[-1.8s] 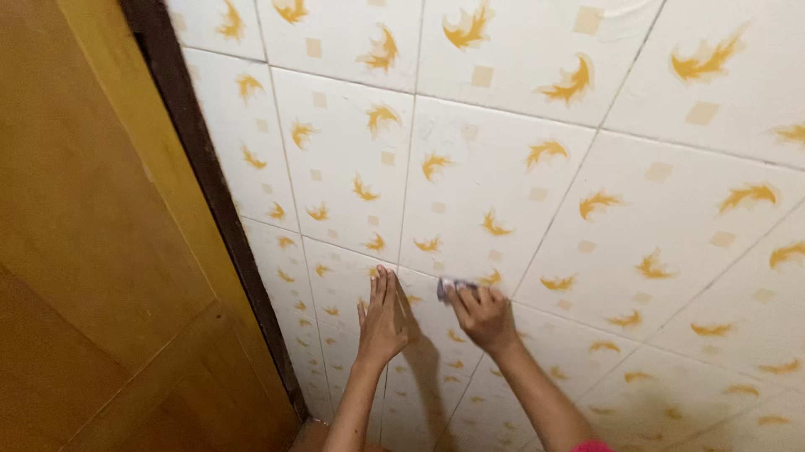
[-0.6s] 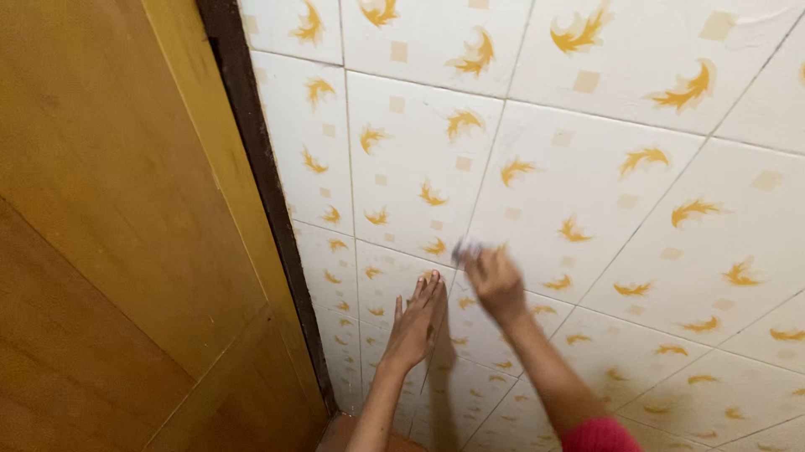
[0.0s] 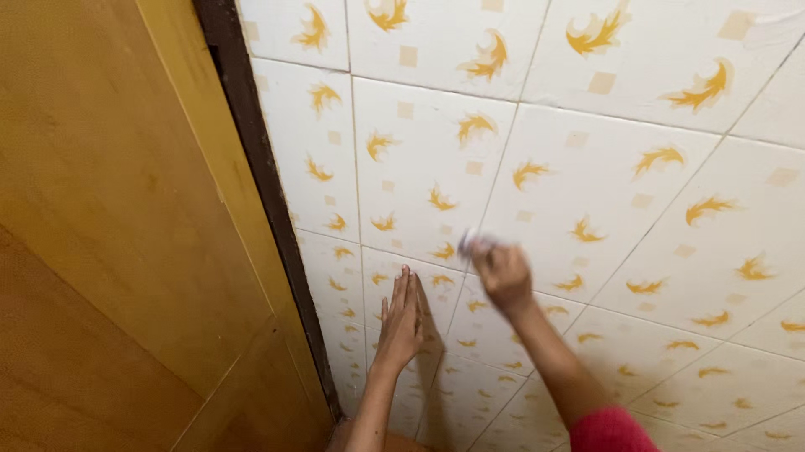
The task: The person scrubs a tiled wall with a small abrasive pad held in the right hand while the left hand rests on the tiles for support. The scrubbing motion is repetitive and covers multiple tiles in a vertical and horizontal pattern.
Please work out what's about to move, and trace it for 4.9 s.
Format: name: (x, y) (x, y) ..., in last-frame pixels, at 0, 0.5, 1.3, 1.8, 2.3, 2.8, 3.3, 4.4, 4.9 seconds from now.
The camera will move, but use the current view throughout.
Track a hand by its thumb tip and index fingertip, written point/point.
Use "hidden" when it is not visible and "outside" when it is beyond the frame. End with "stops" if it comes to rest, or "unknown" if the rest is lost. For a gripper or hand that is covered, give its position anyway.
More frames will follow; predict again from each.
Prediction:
small purple-grey scrub pad: (474, 245) (490, 164) (483, 269) (496, 234) (502, 225) (505, 218) (546, 170) (798, 176) (615, 147)
left hand: (410, 326)/(411, 272) (400, 321)/(402, 270) (396, 318)/(403, 269) (406, 318)/(398, 268) (406, 319)/(397, 268) (409, 317)/(396, 267) (413, 320)/(403, 270) (423, 325)/(410, 271) (411, 324)/(402, 271)
right hand: (483, 242)/(480, 234) (503, 182)/(504, 179) (490, 262)/(489, 255) (503, 233)/(502, 226) (516, 219)/(512, 207) (520, 222)/(512, 211) (561, 178)/(555, 176) (781, 210)/(804, 188) (609, 177)/(611, 158)

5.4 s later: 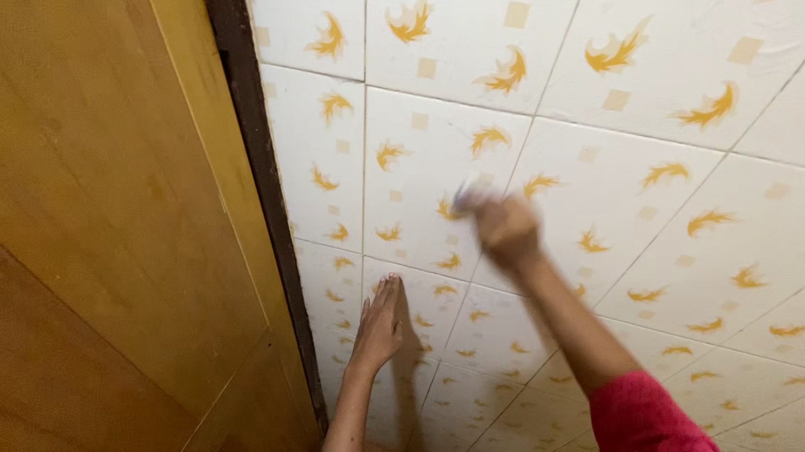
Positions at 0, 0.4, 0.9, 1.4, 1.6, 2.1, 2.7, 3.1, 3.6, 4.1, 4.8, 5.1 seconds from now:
small purple-grey scrub pad: (469, 200) (436, 289) (411, 190) (405, 102) (372, 259) (336, 203) (298, 185) (296, 55) (316, 284) (332, 323) (383, 287) (374, 291)
left hand: (392, 325)/(393, 273) (379, 329)/(375, 277) (386, 325)/(374, 275) (386, 325)/(373, 272) (375, 333)/(376, 279) (362, 329)/(360, 277) (355, 334)/(348, 284) (346, 340)/(338, 294) (307, 382)/(300, 332) (310, 369)/(303, 315) (323, 283)/(344, 239) (327, 289)/(348, 246)
right hand: (479, 206)/(475, 203) (438, 283)/(431, 272) (428, 186)/(427, 185) (412, 134)/(411, 121) (367, 254)/(361, 239) (351, 200)/(344, 188) (309, 182)/(297, 172) (309, 96)/(302, 77) (321, 284)/(319, 279) (346, 327)/(337, 317) (397, 290)/(390, 278) (389, 294)/(382, 285)

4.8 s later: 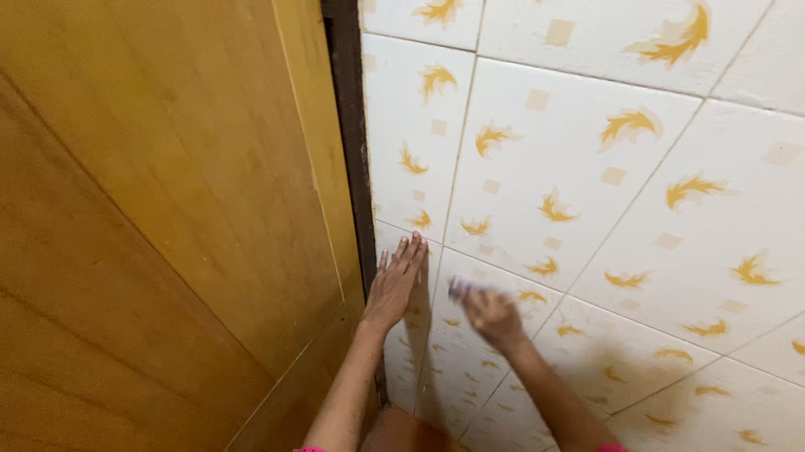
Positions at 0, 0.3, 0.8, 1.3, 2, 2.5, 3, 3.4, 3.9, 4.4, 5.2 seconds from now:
small purple-grey scrub pad: (458, 290) (446, 292) (527, 253) (544, 278) (529, 288) (506, 274) (526, 284) (485, 272) (372, 234) (565, 305) (673, 361)
left hand: (399, 277)/(424, 237) (401, 284)/(427, 245) (407, 285)/(436, 236) (415, 286)/(433, 233) (414, 290)/(435, 235) (412, 298)/(431, 242) (406, 301)/(420, 246) (399, 309)/(417, 254) (375, 324)/(383, 285) (441, 318)/(454, 259) (476, 333)/(496, 272)
right hand: (472, 295)/(466, 282) (461, 297)/(455, 287) (523, 266)/(525, 260) (545, 304)/(540, 295) (543, 302)/(547, 296) (506, 281)/(509, 267) (508, 285)/(507, 275) (479, 281)/(493, 266) (374, 245)/(376, 231) (554, 313)/(570, 304) (666, 356)/(682, 358)

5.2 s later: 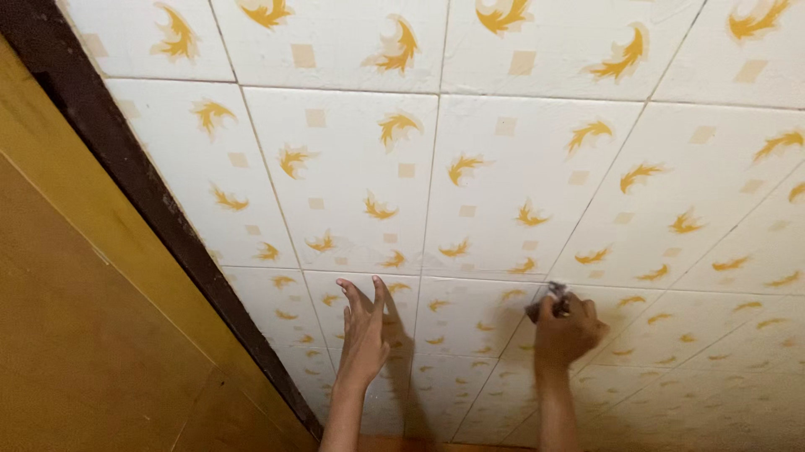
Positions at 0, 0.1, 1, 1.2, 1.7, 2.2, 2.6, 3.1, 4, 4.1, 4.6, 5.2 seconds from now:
small purple-grey scrub pad: (548, 299) (515, 302) (472, 293) (611, 306) (630, 301) (632, 294) (606, 292) (608, 301) (640, 309) (654, 307) (737, 317) outside
left hand: (378, 343)/(376, 276) (380, 345)/(376, 278) (389, 346)/(398, 283) (414, 346)/(417, 282) (453, 338)/(461, 272) (455, 326)/(473, 264) (463, 324)/(473, 264) (459, 325)/(472, 269) (474, 337)/(487, 280) (473, 337)/(484, 280) (472, 342)/(470, 275) (468, 341)/(468, 276)
right hand: (542, 296)/(554, 294) (514, 297)/(527, 294) (471, 303)/(479, 294) (598, 303)/(602, 303) (620, 296)/(628, 293) (624, 295)/(630, 292) (613, 302)/(625, 292) (615, 307)/(628, 299) (664, 317)/(663, 312) (670, 317)/(668, 311) (752, 331)/(760, 318) outside

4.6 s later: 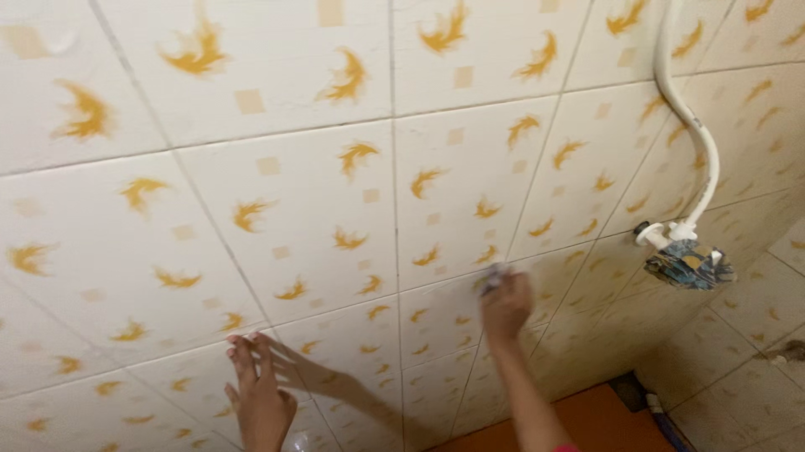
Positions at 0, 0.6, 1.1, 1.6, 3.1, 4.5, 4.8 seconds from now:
small purple-grey scrub pad: (493, 277) (577, 262) (569, 270) (556, 270) (472, 316) (444, 309) (433, 315)
left hand: (283, 394)/(255, 330) (282, 394)/(254, 331) (292, 397)/(285, 342) (319, 354)/(334, 310) (283, 383)/(275, 328) (270, 391)/(271, 334) (262, 392)/(271, 335)
right hand: (505, 285)/(506, 273) (580, 256)/(579, 255) (563, 267)/(568, 268) (549, 280)/(547, 269) (476, 316)/(483, 304) (440, 310)/(448, 305) (426, 316)/(431, 308)

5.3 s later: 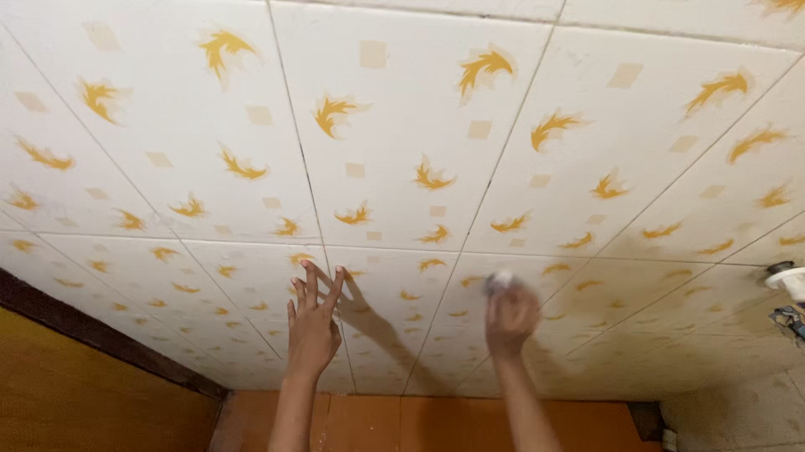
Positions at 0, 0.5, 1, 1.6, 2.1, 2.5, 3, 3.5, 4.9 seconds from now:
small purple-grey scrub pad: (499, 282) (475, 277) (458, 267) (482, 240) (467, 273) (443, 330) (431, 331) (449, 324) (538, 311)
right hand: (490, 286)/(496, 279) (475, 285)/(472, 279) (459, 279)/(458, 273) (473, 260)/(480, 261) (460, 281)/(462, 280) (445, 334)/(439, 326) (431, 339)/(424, 331) (451, 323)/(446, 318) (539, 317)/(534, 311)

